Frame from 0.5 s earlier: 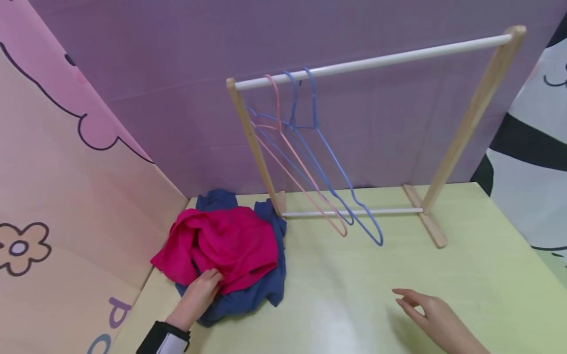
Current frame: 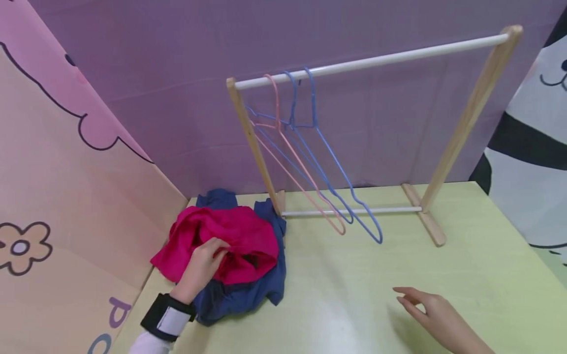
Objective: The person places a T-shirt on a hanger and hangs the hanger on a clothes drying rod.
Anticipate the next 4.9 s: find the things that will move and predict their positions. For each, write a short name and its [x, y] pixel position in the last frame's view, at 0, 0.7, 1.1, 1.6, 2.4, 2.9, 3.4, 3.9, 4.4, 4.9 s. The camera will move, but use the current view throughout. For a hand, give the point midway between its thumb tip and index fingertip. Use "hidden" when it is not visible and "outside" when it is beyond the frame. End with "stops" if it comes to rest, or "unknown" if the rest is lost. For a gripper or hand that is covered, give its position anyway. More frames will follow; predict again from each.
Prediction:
magenta T-shirt: [232, 241] [227, 214] [247, 211] [283, 219] [314, 280] [321, 283] [322, 278] [326, 261] [326, 275] [326, 286]
left hand: [230, 250] [228, 187] [244, 164] [289, 155] [299, 235] [298, 256] [292, 262] [285, 239] [292, 258] [298, 260]
right hand: [395, 293] [391, 287] [380, 277] [353, 245] [373, 268] [379, 265] [395, 255] [412, 241] [410, 265] [401, 216]

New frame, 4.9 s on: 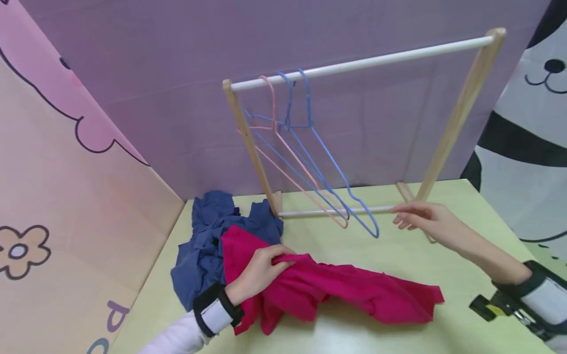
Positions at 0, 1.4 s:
blue wire hanger: [313, 131] [322, 118]
right hand: [396, 214] [364, 159]

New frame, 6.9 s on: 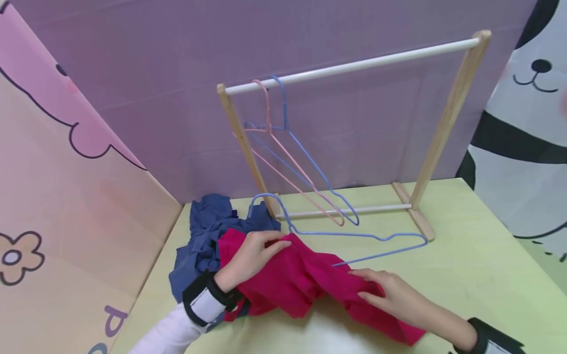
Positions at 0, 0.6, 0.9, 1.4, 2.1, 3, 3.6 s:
magenta T-shirt: [312, 275] [317, 271] [318, 271] [315, 293] [320, 293] [350, 298] hidden
blue wire hanger: [293, 231] [286, 234] [285, 238] [298, 255] [312, 261] [361, 254] hidden
left hand: [293, 242] [282, 244] [279, 250] [291, 262] [302, 266] [307, 270] unknown
right hand: [355, 287] [401, 280] [415, 268] [380, 269] [368, 272] [435, 288] unknown

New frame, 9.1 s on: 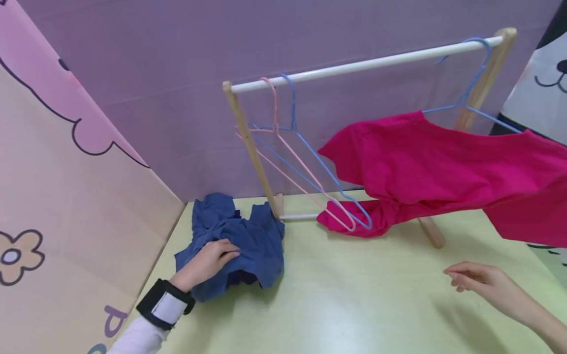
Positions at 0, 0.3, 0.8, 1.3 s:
slate blue T-shirt: [246, 248] [244, 239] [224, 224] [223, 215]
left hand: [241, 254] [237, 235] [225, 196] [218, 152]

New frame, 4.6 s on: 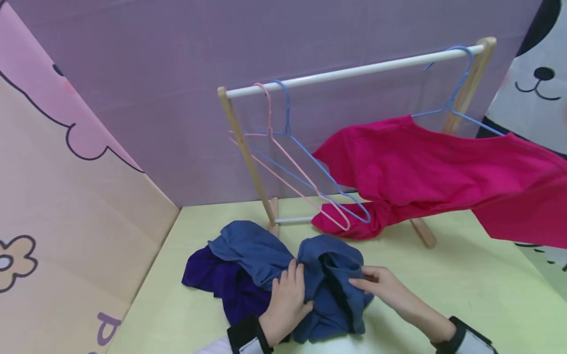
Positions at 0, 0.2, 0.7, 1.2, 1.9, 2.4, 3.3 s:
left hand: [309, 282] [301, 281] [288, 271] [282, 251] [294, 255] [300, 254] [295, 258]
right hand: [354, 281] [358, 280] [380, 258] [400, 240] [383, 235] [334, 190] [334, 165]

